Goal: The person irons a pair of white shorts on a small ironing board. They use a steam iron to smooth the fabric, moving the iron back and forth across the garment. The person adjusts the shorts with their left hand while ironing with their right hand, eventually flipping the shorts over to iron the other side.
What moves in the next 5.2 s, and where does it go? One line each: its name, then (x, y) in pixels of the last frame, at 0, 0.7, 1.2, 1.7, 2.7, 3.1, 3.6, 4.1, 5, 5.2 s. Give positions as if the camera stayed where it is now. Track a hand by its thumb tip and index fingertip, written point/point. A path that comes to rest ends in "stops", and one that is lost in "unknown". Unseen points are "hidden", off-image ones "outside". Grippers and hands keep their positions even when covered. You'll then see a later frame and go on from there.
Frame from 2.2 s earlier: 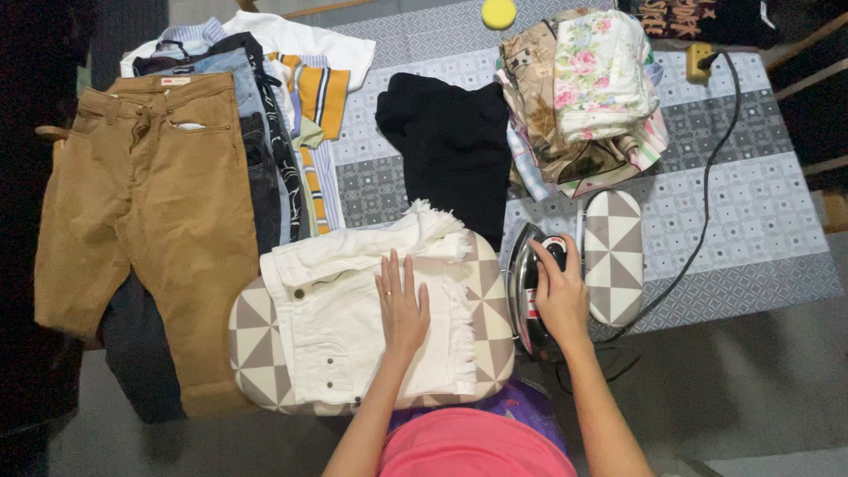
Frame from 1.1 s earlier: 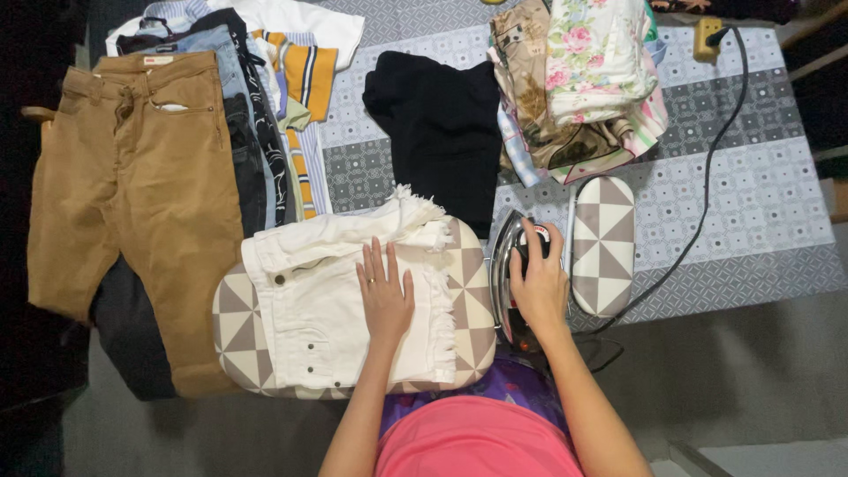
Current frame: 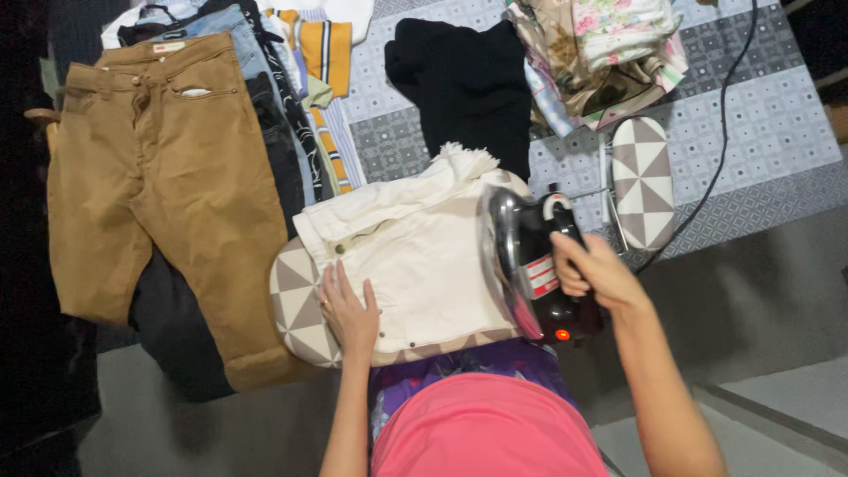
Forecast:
black and chrome clothes iron: (534, 265) (486, 280) (480, 272) (455, 270) (431, 297) (413, 278) (429, 297) (446, 287) (469, 265) (452, 289)
left hand: (367, 282)/(338, 261) (372, 279)/(351, 254) (368, 279)/(348, 255) (342, 284)/(300, 278) (347, 293)/(340, 285) stops
right hand: (557, 238)/(571, 267) (480, 261)/(490, 277) (470, 253)/(486, 269) (436, 253)/(450, 256) (417, 305)/(433, 298) (394, 275)/(411, 255) (407, 301)/(416, 283) (429, 271)/(443, 267) (483, 222)/(494, 246) (446, 262)/(460, 275)

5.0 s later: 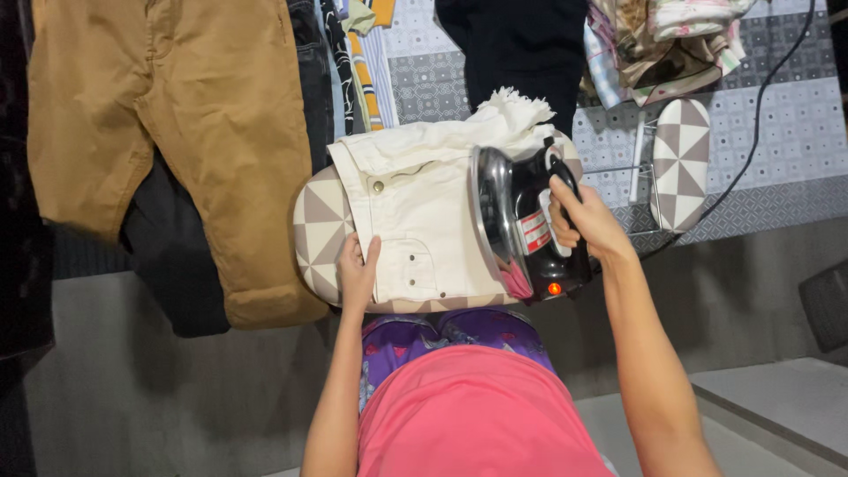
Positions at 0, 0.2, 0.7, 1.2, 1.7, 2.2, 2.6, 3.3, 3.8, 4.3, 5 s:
black and chrome clothes iron: (527, 225) (506, 246) (474, 247) (464, 243) (520, 234) (551, 231) (560, 218) (551, 226) (526, 247) (512, 248) (485, 244)
left hand: (377, 240)/(373, 232) (377, 241)/(372, 232) (377, 243)/(372, 234) (378, 240)/(372, 233) (379, 240)/(372, 233) (381, 240)/(374, 234) (382, 239)/(376, 234) (380, 240)/(373, 233) (420, 226)/(413, 193) (408, 230)/(408, 199) (357, 257)/(362, 241)
right hand: (552, 182)/(557, 209) (507, 218)/(515, 234) (458, 236)/(468, 229) (451, 233)/(465, 227) (511, 213)/(534, 207) (554, 203)/(566, 206) (564, 191)/(576, 192) (551, 202)/(566, 208) (520, 229)/(535, 224) (500, 241)/(509, 223) (474, 243)/(484, 227)

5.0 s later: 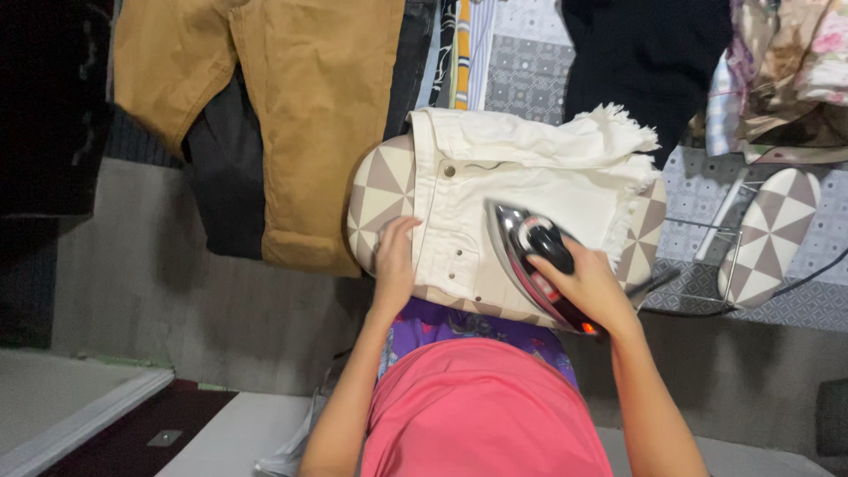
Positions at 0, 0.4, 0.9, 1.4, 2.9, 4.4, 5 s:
black and chrome clothes iron: (543, 265) (561, 277) (533, 263) (521, 259) (575, 266) (622, 274) (644, 284)
left hand: (405, 238)/(414, 222) (446, 223)/(434, 220) (432, 245)/(424, 242) (427, 251)/(422, 249) (420, 247)/(413, 253) (447, 213)/(436, 212) (446, 211)/(434, 211)
right hand: (533, 261)/(546, 246) (552, 275)/(564, 255) (524, 263)/(534, 249) (509, 263)/(521, 254) (567, 255)/(581, 242) (628, 249)/(642, 260) (657, 260)/(666, 266)

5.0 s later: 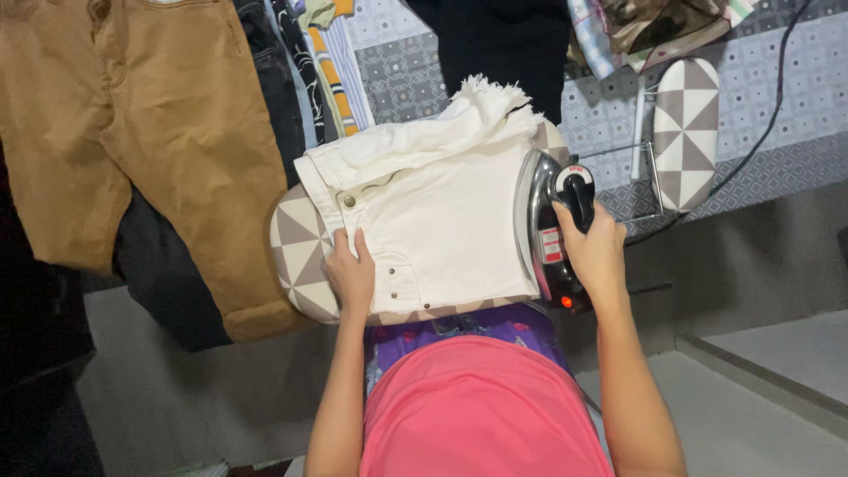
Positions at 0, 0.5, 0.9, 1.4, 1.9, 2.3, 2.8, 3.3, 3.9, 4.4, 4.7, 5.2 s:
black and chrome clothes iron: (558, 231) (505, 227) (502, 237) (462, 227) (438, 219) (439, 234) (420, 222) (420, 228) (478, 261) (490, 263) (502, 261) (496, 260)
left hand: (359, 230)/(351, 234) (354, 229)/(348, 233) (352, 228)/(344, 232) (349, 233)/(347, 235) (358, 270)/(359, 271) (356, 270)/(356, 269) (356, 270)/(356, 273) (354, 272)/(356, 275) (358, 275)/(360, 277) stops
right hand: (557, 204)/(572, 205) (493, 210)/(512, 195) (488, 232)/(501, 213) (443, 231)/(453, 220) (417, 220)/(431, 215) (421, 247)/(431, 234) (404, 236)/(414, 223) (404, 243)/(424, 230) (477, 300)/(488, 279) (491, 307)/(505, 286) (507, 303)/(508, 285) (499, 293)/(510, 278)

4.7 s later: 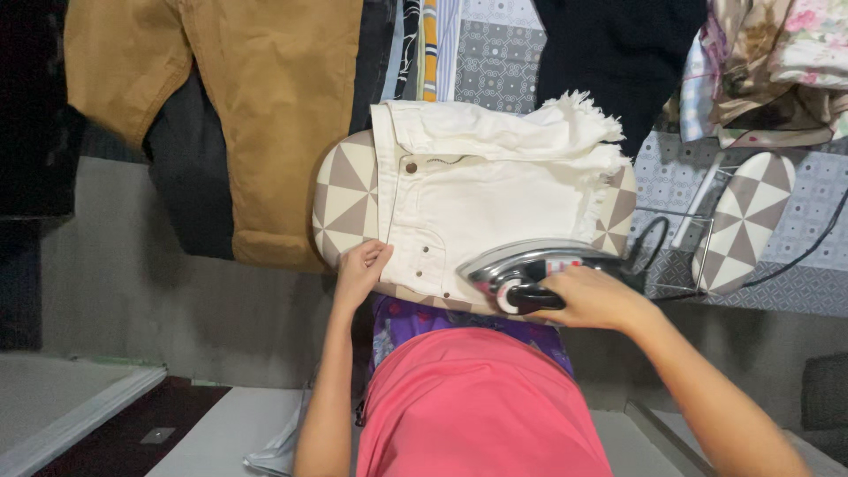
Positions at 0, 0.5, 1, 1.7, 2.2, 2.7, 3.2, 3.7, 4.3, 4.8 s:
black and chrome clothes iron: (541, 278) (533, 276) (538, 269) (530, 262) (536, 253) (573, 262) (631, 269) (567, 266) (558, 265) (539, 241)
left hand: (390, 247)/(389, 252) (388, 248)/(388, 251) (470, 269)/(495, 248) (446, 249)/(461, 223) (390, 224)/(374, 207) (398, 225)/(388, 229) stops
right hand: (533, 320)/(537, 303) (526, 308)/(540, 297) (529, 289)/(535, 273) (521, 272)/(533, 255) (527, 242)/(542, 234) (575, 244)/(595, 239) (640, 241)/(655, 244) (572, 252)/(592, 253) (554, 261)/(573, 246) (530, 239)/(543, 218)

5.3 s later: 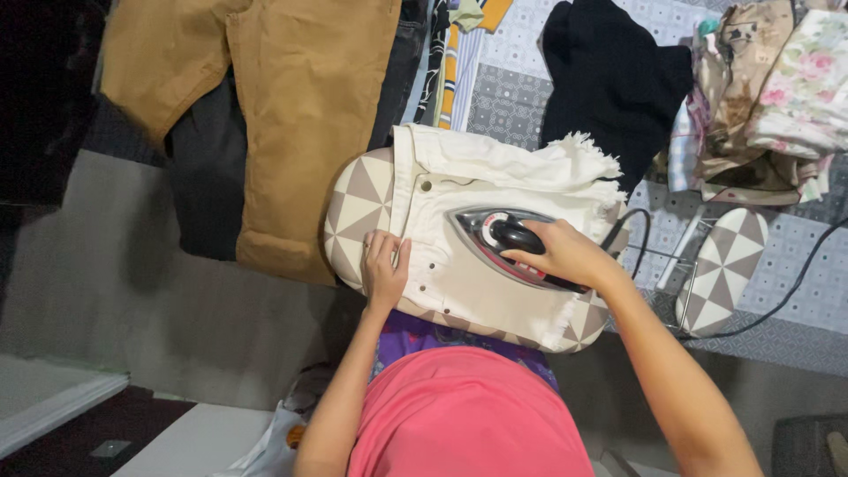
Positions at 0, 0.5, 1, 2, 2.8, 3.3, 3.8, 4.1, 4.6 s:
black and chrome clothes iron: (517, 246) (541, 229) (530, 231) (510, 273) (500, 283) (529, 300) (528, 301) (550, 310) (541, 303)
right hand: (505, 258)/(515, 243) (536, 238)/(544, 220) (521, 236)/(528, 220) (502, 286)/(516, 278) (487, 296)/(501, 287) (532, 338)/(537, 337) (524, 337)/(531, 334) (547, 349)/(563, 345) (544, 343)/(553, 338)

